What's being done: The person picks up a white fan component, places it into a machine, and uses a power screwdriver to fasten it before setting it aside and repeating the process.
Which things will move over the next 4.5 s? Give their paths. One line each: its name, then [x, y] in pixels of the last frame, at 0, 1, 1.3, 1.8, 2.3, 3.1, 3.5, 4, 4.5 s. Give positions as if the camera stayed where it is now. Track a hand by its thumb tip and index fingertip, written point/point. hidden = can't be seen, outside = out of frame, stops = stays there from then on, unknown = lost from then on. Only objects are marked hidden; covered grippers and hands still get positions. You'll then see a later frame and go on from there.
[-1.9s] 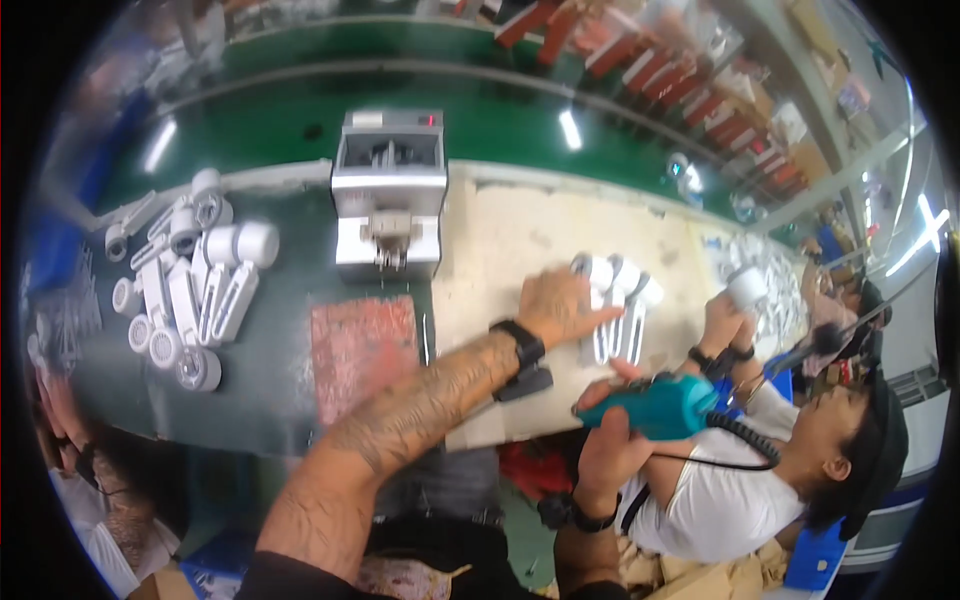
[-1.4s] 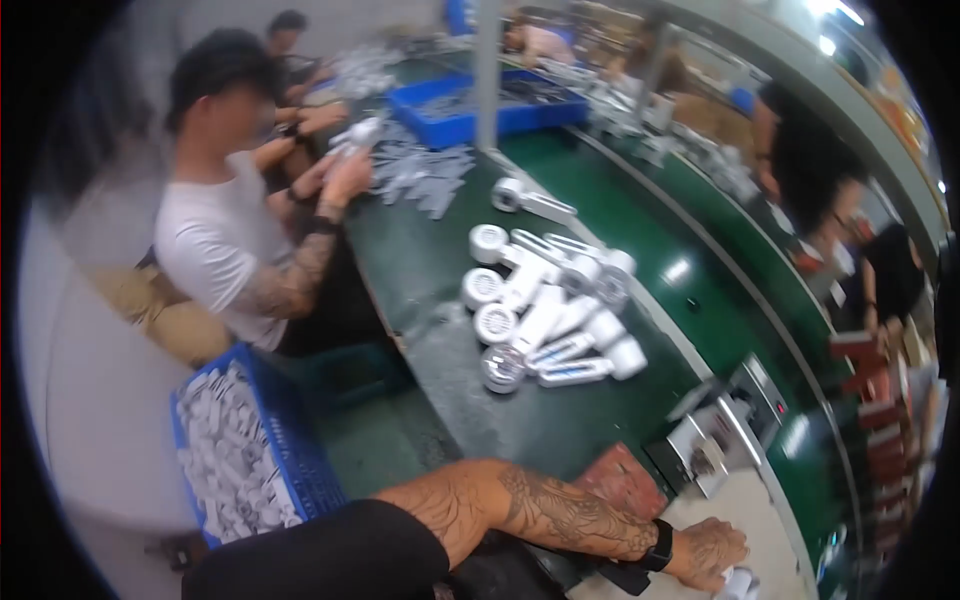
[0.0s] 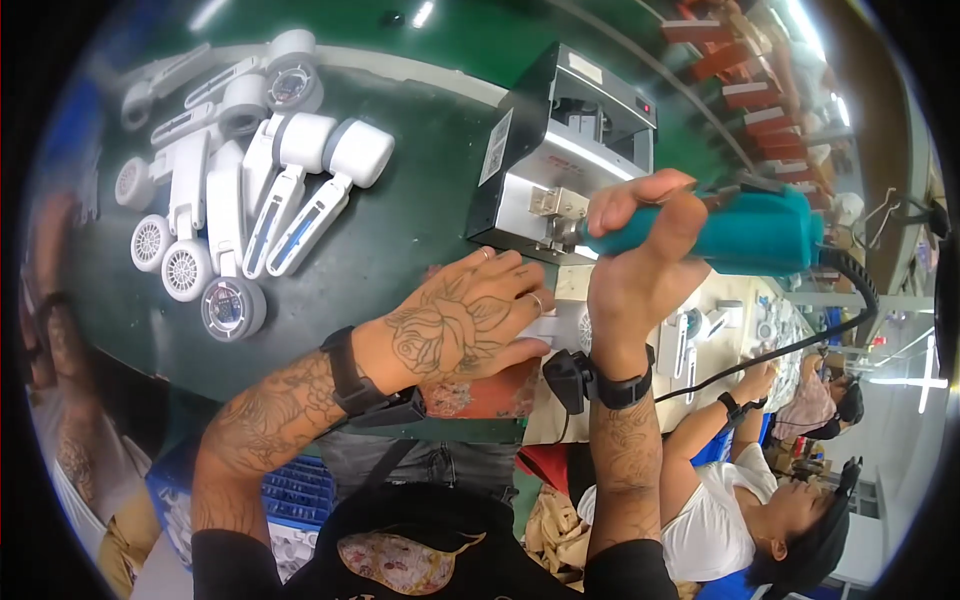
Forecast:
teal power screwdriver: [705, 229] [696, 312] [683, 299] [696, 230] [695, 358] [725, 425] [718, 463] [723, 477] [721, 465]
white handheld fan: [543, 325] [538, 329] [544, 327] [534, 328] [532, 318] [551, 363] [90, 217] [89, 257] [89, 257]
white handheld fan: hidden hidden hidden hidden hidden [691, 332] [691, 332] [691, 323] [678, 301]
left hand: [538, 347]/[542, 307] [543, 346]/[542, 299] [545, 345]/[546, 298] [531, 348]/[537, 300] [522, 327]/[544, 299] [520, 371]/[535, 344] [97, 244]/[84, 225] [695, 338]/[665, 303] [667, 310]/[645, 283]
right hand: [695, 203]/[641, 188] [700, 300]/[646, 287] [700, 288]/[644, 271] [693, 186]/[640, 195] [735, 378]/[654, 292] [755, 439]/[707, 396] [721, 486]/[695, 429] [705, 492]/[681, 434] [697, 479]/[685, 429]

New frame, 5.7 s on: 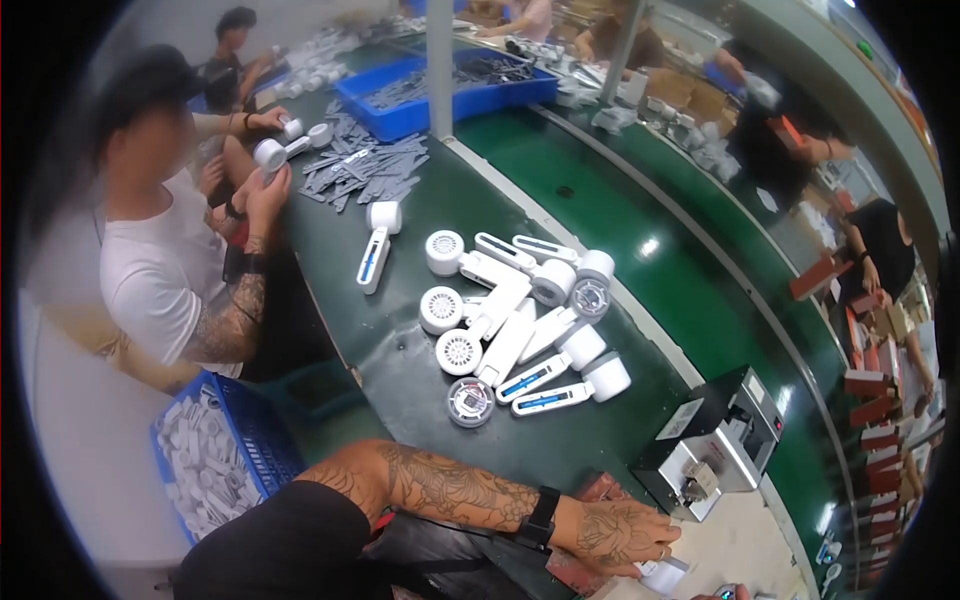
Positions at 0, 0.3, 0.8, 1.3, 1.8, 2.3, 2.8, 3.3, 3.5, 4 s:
teal power screwdriver: [730, 594] hidden hidden hidden [783, 547] [780, 499] [767, 555] [745, 550] [745, 558] [775, 540]
white handheld fan: [645, 567] [645, 565] [639, 558] [637, 550] [637, 532] [647, 535] [661, 534] [653, 529] [648, 534] [627, 531]
left hand: [632, 571]/[656, 550] [633, 572]/[660, 549] [641, 577]/[650, 557] [637, 575]/[651, 541] [624, 564]/[645, 532] [626, 560]/[643, 537] [634, 557]/[648, 532] [628, 553]/[641, 527] [631, 564]/[651, 531] [623, 556]/[638, 523]
right hand: outside/[743, 585] outside outside outside/[773, 571] [813, 552]/[796, 502] [802, 496]/[767, 460] [796, 555]/[756, 510] [760, 553]/[727, 524] [754, 556]/[725, 542] [781, 524]/[777, 494]

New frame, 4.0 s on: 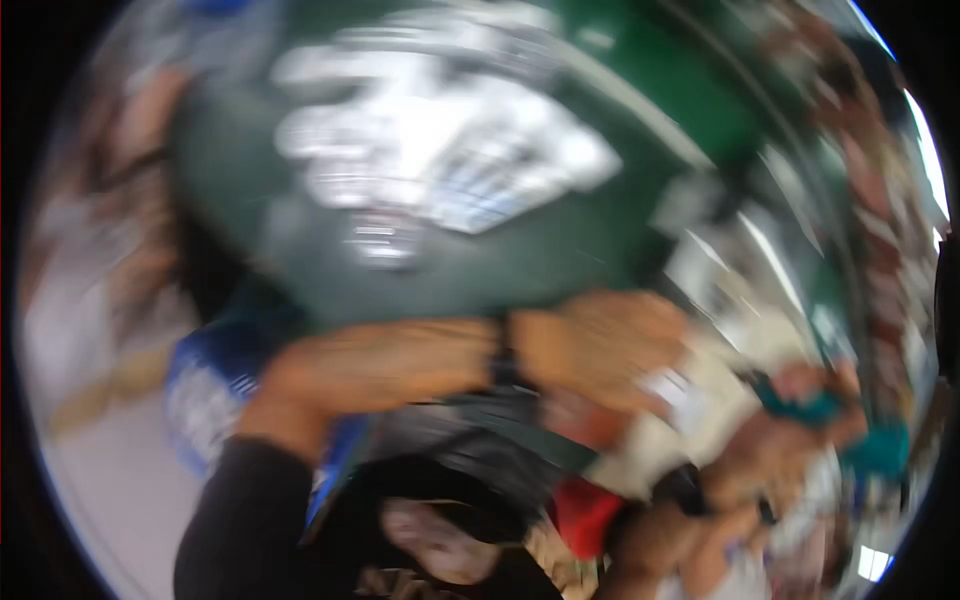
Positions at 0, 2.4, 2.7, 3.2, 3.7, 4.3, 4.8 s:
teal power screwdriver: [833, 420] outside outside [728, 579] [767, 522] [849, 386] [808, 453]
white handheld fan: [657, 390] hidden [357, 238] [357, 238] [357, 238] hidden hidden
white handheld fan: hidden [768, 507] [740, 476] [742, 443] [706, 453] [670, 412] [672, 408]
left hand: [654, 412]/[668, 367] [409, 76]/[431, 12] [713, 502]/[733, 470] [717, 423]/[734, 398] [669, 442]/[688, 426] [641, 421]/[670, 388] [644, 422]/[675, 384]
right hand: [843, 403]/[834, 353] outside/[720, 567] outside/[701, 570] [712, 584]/[721, 527] [759, 533]/[763, 469] [854, 367]/[820, 308] [824, 472]/[798, 378]

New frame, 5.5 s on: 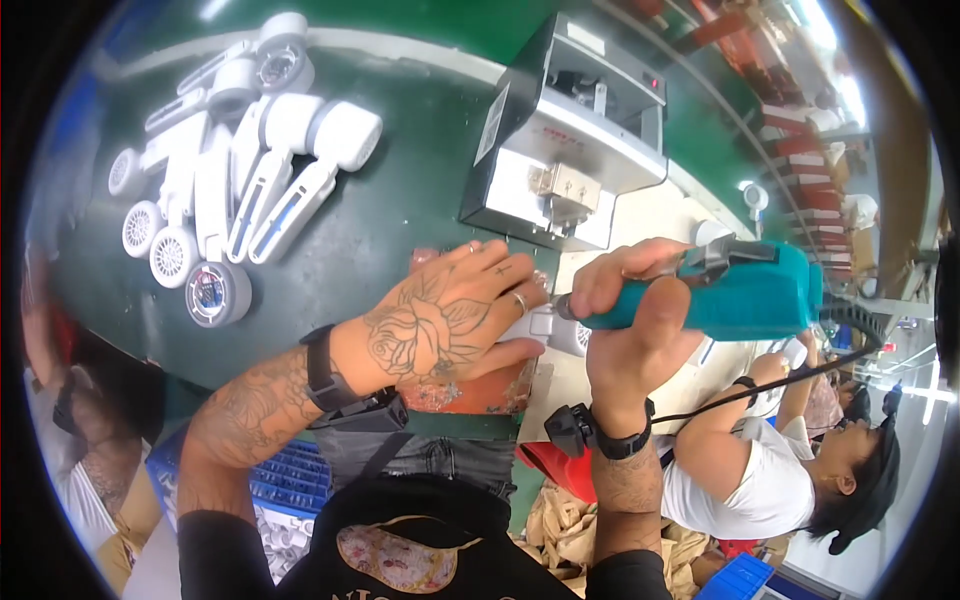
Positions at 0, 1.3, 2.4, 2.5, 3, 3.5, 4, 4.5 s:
teal power screwdriver: [698, 294] [704, 371] [734, 310] [719, 303] [679, 301] hidden hidden hidden
white handheld fan: [540, 325] [549, 321] [102, 259] stops
white fan with blue battery: [314, 183] [314, 183] [314, 183] [314, 183] [235, 191] [129, 234] stops
white fan with blue battery: [271, 174] [271, 174] [271, 174] [271, 174] [203, 170] [140, 191] stops
white fan with exposed circuit: [214, 244] [214, 244] [214, 244] [214, 244] [160, 257] [173, 252] stops
white fan with round grille: [175, 214] [175, 214] [175, 214] [175, 214] [123, 224] [132, 225] stops
white fan with round grille: [149, 216] [149, 216] [149, 216] [149, 216] [111, 217] [122, 214] stops
left hand: [528, 349]/[539, 298] [541, 340]/[532, 307] [219, 214]/[162, 163] [356, 232]/[315, 149] [279, 187]/[270, 122] [506, 203]/[500, 157] [502, 194]/[496, 152] [449, 158]/[448, 147]
right hand: [685, 290]/[630, 255] [692, 369]/[650, 335] [753, 300]/[731, 270] [740, 298]/[721, 269] [731, 304]/[704, 262] [720, 302]/[698, 259] [711, 300]/[693, 255] [717, 303]/[688, 257]

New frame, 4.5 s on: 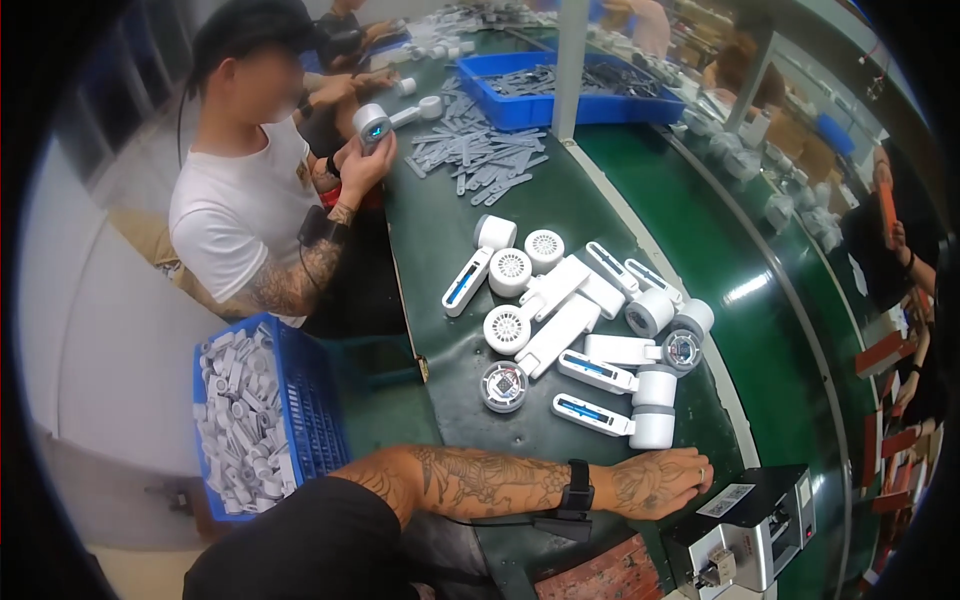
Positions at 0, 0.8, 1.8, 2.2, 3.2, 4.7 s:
white fan with round grille: [567, 267] [567, 267] [567, 267] [567, 267] [494, 239] [484, 230]
white fan with exposed circuit: [651, 351] [651, 351] [651, 351] [651, 351] [600, 289] hidden
white fan with grey rim: [631, 291] [631, 291] [631, 291] [631, 291] [575, 236] hidden
white handheld fan: [675, 300] [675, 300] [675, 300] [675, 300] [599, 218] hidden
left hand: [693, 495]/[698, 489] [689, 492]/[700, 487] [690, 473]/[687, 469] [694, 460]/[692, 455] [641, 250]/[622, 217] outside

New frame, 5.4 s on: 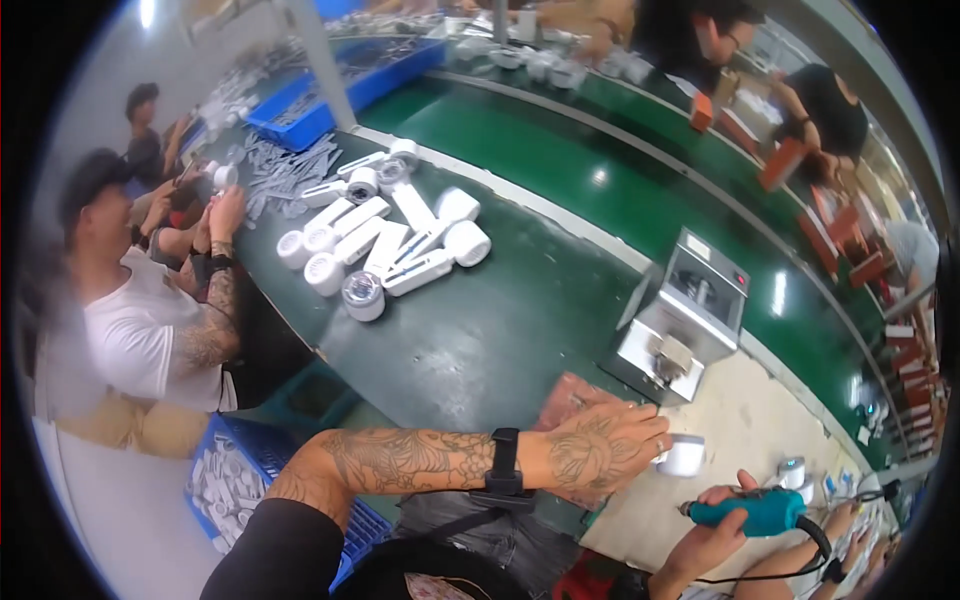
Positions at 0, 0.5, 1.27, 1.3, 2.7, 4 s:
teal power screwdriver: [746, 511] [787, 458] [740, 384] [738, 384] [743, 414] [726, 411]
white handheld fan: [660, 451] [628, 427] [623, 425] [622, 425] [623, 424] [390, 215]
left hand: [642, 465]/[661, 443] [626, 432]/[631, 409] [611, 435]/[629, 400] [610, 435]/[628, 401] [613, 425]/[627, 401] [370, 250]/[361, 215]
right hand: [744, 512]/[745, 474] [822, 499]/[785, 394] [748, 377]/[705, 352] [745, 378]/[703, 353] [769, 406]/[714, 371] [799, 414]/[774, 393]

